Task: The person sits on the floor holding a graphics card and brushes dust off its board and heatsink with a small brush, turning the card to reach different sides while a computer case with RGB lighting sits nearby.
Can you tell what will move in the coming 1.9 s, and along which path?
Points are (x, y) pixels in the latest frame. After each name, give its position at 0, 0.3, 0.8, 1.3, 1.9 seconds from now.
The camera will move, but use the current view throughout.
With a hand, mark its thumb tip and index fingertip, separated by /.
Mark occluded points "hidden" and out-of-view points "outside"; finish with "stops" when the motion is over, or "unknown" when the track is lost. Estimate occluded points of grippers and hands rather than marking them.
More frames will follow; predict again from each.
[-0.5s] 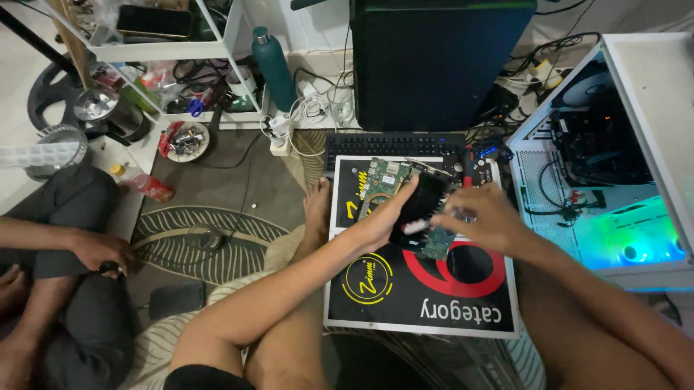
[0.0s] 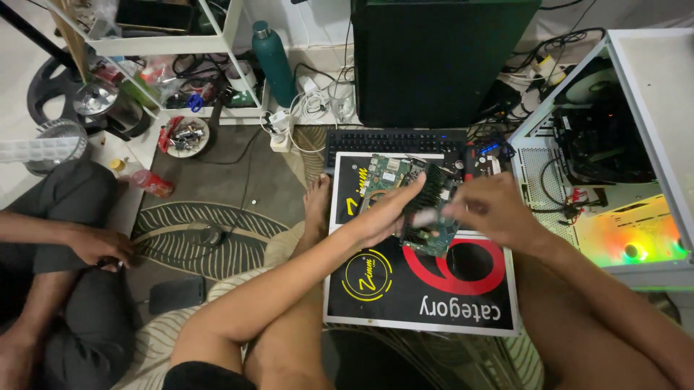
graphics card with black heatsink: (424, 202) (410, 202) (417, 196) (415, 207) (409, 205)
small cleaning brush: (442, 212) (434, 231) (441, 202) (458, 183) (458, 181)
left hand: (427, 173)/(435, 187) (415, 167)/(421, 187) (417, 166)/(424, 166) (420, 176)/(421, 169) (412, 173)/(427, 199)
right hand: (443, 213)/(462, 218) (435, 234)/(452, 226) (446, 205)/(457, 206) (464, 182)/(474, 195) (463, 183)/(471, 191)

